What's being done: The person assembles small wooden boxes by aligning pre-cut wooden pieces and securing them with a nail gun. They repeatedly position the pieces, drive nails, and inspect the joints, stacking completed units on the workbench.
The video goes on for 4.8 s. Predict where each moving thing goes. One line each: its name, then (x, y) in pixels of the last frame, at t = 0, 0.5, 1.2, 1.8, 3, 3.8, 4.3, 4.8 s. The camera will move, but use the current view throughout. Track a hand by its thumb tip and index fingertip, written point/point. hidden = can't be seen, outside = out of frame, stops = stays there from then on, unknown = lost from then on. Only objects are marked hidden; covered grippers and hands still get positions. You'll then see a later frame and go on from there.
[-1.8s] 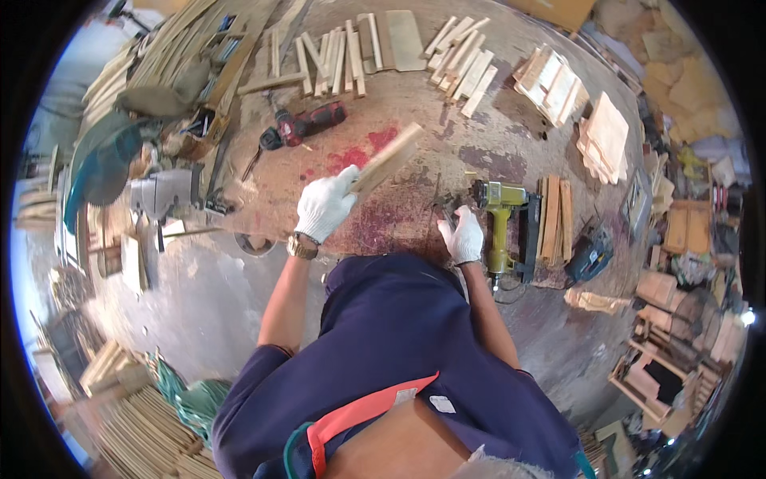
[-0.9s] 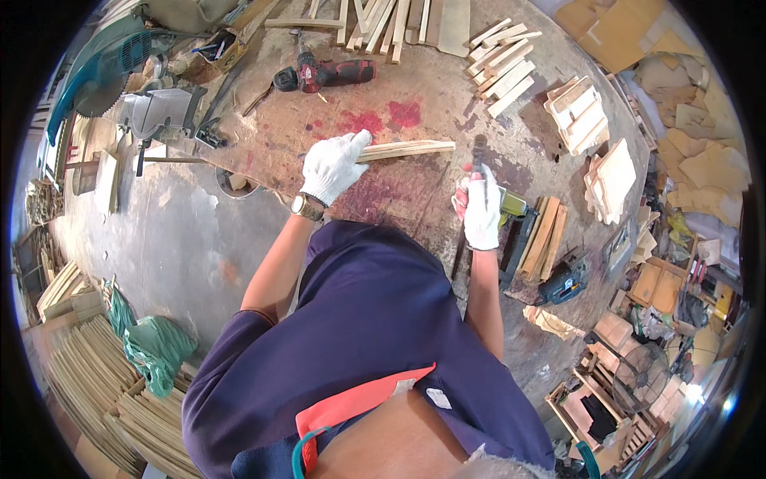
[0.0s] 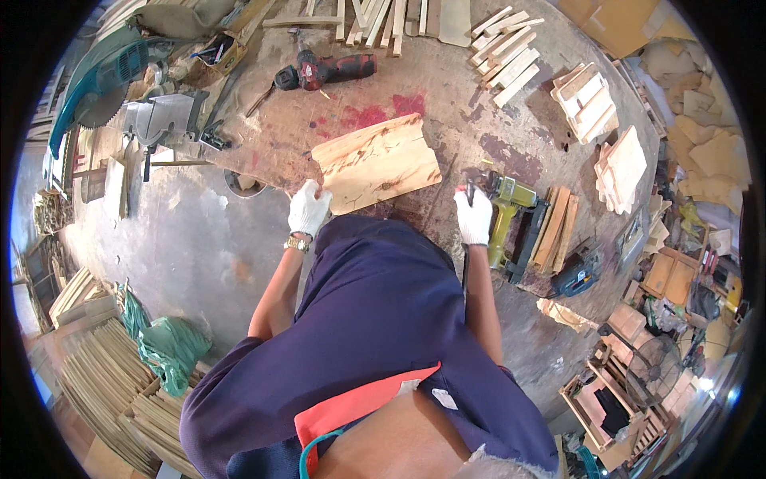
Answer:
notched plywood panel: (376, 164) (379, 157) (380, 121) (380, 130) (382, 133) stops
notched plywood panel: (377, 168) (380, 164) (382, 126) (381, 135) (383, 136) stops
claw hammer: (472, 194) (472, 169) (472, 134) (462, 142) (423, 146) (436, 142) (432, 141) (437, 149)
left hand: (329, 193)/(317, 191) (320, 187)/(320, 179) (372, 131)/(365, 120) (371, 144)/(365, 122) (378, 148)/(371, 122) (360, 147)/(358, 141) (358, 161)/(358, 147) (366, 160)/(355, 148)
right hand: (458, 189)/(462, 196) (456, 168)/(453, 172) (469, 131)/(461, 133) (450, 130)/(443, 147) (409, 139)/(413, 144) (419, 132)/(426, 144) (416, 136)/(425, 148) (418, 143)/(424, 155)

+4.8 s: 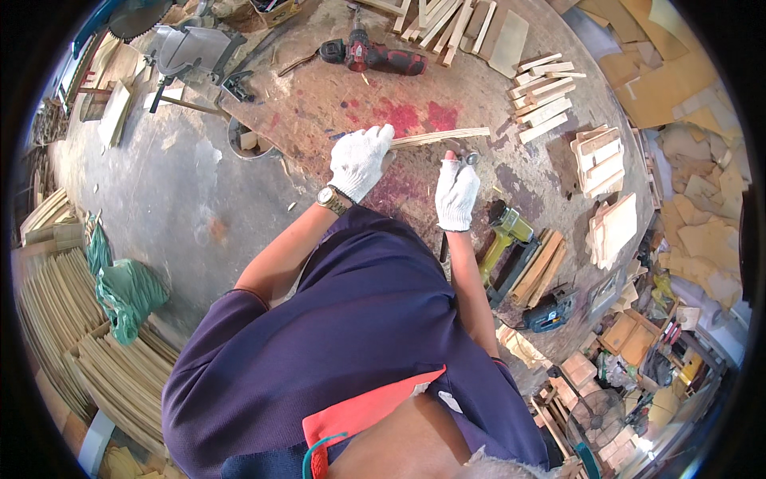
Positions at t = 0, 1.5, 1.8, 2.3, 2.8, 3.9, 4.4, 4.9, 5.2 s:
notched plywood panel: (414, 138) (414, 131) (424, 148) (423, 167) (423, 175) (431, 146) (416, 150) (415, 178) (411, 191)
notched plywood panel: (414, 144) (415, 138) (426, 160) (437, 190) (440, 205) (431, 161) (416, 160) (429, 207) (418, 201)
claw hammer: (462, 165) (436, 149) (441, 180) (452, 221) (463, 231) (449, 192) (437, 184) (464, 236) (446, 257)
left hand: (390, 155)/(384, 141) (384, 149)/(384, 134) (400, 182)/(395, 152) (400, 200)/(407, 179) (410, 211)/(420, 193) (382, 171)/(386, 160) (386, 172)/(384, 160) (399, 209)/(401, 194) (399, 234)/(400, 221)
right hand: (447, 154)/(447, 167) (426, 143)/(431, 158) (426, 178)/(433, 164) (443, 215)/(457, 197) (453, 227)/(458, 220) (442, 184)/(445, 176) (430, 180)/(439, 167) (457, 239)/(459, 241) (436, 268)/(442, 275)

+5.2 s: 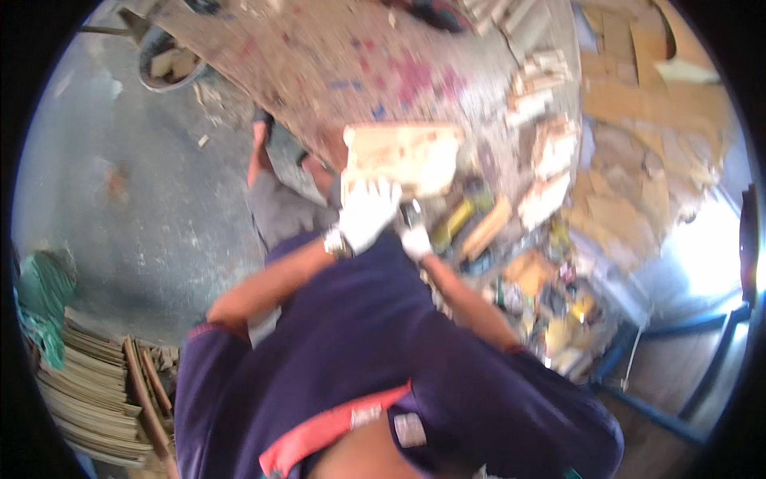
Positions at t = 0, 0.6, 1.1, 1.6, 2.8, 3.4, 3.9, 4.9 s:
notched plywood panel: (402, 158) (391, 157) (423, 136) (545, 209) (505, 195) (358, 122) (314, 106) (309, 107)
notched plywood panel: (403, 161) (356, 131) (317, 108) (427, 98) (413, 118) (416, 141) (401, 58) (402, 57)
claw hammer: (412, 218) (451, 194) (478, 184) (573, 301) (573, 301) (573, 301) (573, 301) (602, 262)
left hand: (384, 204)/(387, 190) (343, 181)/(339, 184) (341, 68)/(345, 69) (510, 195)/(523, 167) (462, 237)/(497, 213) (285, 105)/(275, 83) (261, 83)/(235, 61) (395, 98)/(397, 57)
right hand: (397, 225)/(399, 229) (432, 183)/(435, 181) (451, 166)/(454, 159) (493, 209)/(536, 183) (441, 240)/(469, 221) (491, 214)/(486, 202) (437, 160)/(459, 158) (458, 154)/(471, 146)

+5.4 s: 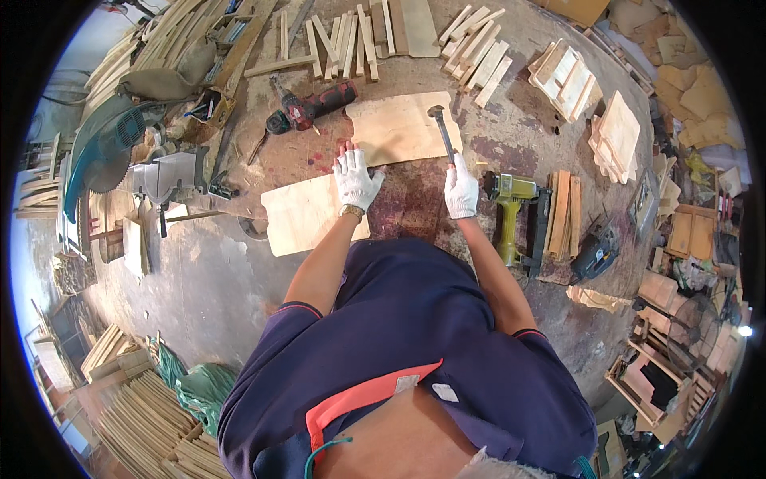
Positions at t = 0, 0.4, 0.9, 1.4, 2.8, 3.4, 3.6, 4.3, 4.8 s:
notched plywood panel: (309, 214) (309, 214) (309, 214) (309, 214) (355, 195) (413, 197) stops
claw hammer: (446, 140) (429, 146) (396, 143) (417, 155) hidden hidden hidden hidden hidden
pale wooden strip: (493, 81) (493, 81) (493, 81) (493, 81) (493, 81) (507, 82) (481, 143) (412, 202) (410, 198)
left hand: (381, 168)/(355, 145) (383, 168)/(356, 146) (383, 167)/(357, 146) (381, 169)/(356, 146) (295, 224)/(293, 221) (348, 218)/(342, 209) (336, 213)/(331, 214) (363, 208)/(365, 204) (364, 213)/(364, 209)
right hand: (449, 166)/(454, 154) (444, 167)/(449, 152) (427, 167)/(430, 152) (433, 176)/(436, 167) (489, 115)/(503, 111) (496, 96)/(497, 106) (476, 137)/(476, 146) (471, 206)/(472, 196) (454, 205)/(453, 202)

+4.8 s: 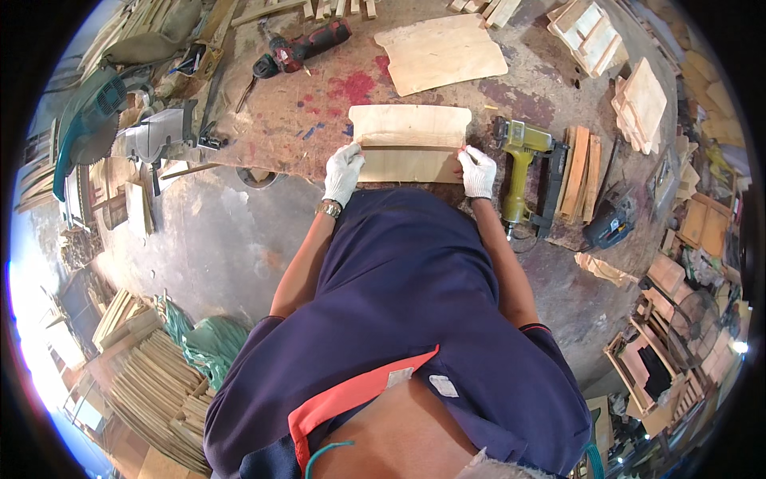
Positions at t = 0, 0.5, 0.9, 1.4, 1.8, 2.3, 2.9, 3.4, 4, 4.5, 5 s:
notched plywood panel: (409, 131) (409, 131) (409, 131) (409, 131) (409, 131) (409, 150) stops
yellow-green pneumatic nail gun: (524, 164) (524, 164) (524, 164) (524, 164) (524, 164) (524, 164) (524, 164) (526, 159) (525, 158) (537, 164) (504, 170)
left hand: (360, 156)/(361, 153) (363, 164)/(364, 153) (363, 162)/(364, 151) (363, 164)/(362, 146) (364, 161)/(363, 149) (344, 154)/(340, 153) (367, 133)/(352, 149) (376, 136)/(349, 140) (378, 135)/(361, 144) stops
right hand: (460, 152)/(458, 149) (463, 150)/(463, 146) (463, 151)/(464, 144) (462, 150)/(463, 143) (464, 150)/(462, 144) (467, 161)/(466, 160) (455, 164)/(457, 162) (521, 167)/(533, 164) (513, 165)/(544, 158) (514, 174)/(524, 168) (492, 183)/(489, 179)

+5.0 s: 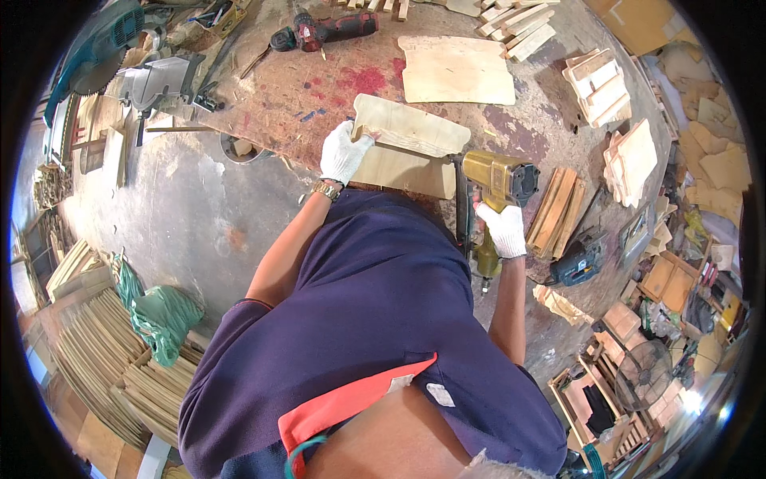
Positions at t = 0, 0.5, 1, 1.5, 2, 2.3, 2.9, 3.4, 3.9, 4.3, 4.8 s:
notched plywood panel: (407, 152) (407, 152) (407, 152) (407, 152) (383, 152) (412, 128) stops
pale wooden strip: (406, 143) (400, 141) (373, 138) (379, 133) (381, 144) (408, 129) stops
yellow-green pneumatic nail gun: (494, 194) (474, 179) (442, 162) (456, 166) (512, 181) (503, 180) stops
reddish-brown wooden strip: (554, 210) (554, 210) (554, 210) (554, 210) (554, 210) (554, 210) (556, 203) (398, 158) stops
left hand: (378, 134)/(357, 139) (378, 135)/(358, 139) (367, 137)/(356, 130) (369, 135)/(349, 115) (334, 141)/(316, 134) (346, 134)/(336, 141) (341, 117)/(331, 111) (331, 142)/(324, 132) (345, 151)/(342, 145) (343, 152)/(340, 151) (338, 146)/(331, 152)
right hand: (477, 204)/(474, 200) (459, 196)/(460, 188) (433, 187)/(431, 173) (447, 190)/(446, 176) (496, 191)/(516, 180) (486, 191)/(518, 172) (545, 221)/(555, 224) (426, 168)/(425, 157) (451, 173)/(458, 166) stops

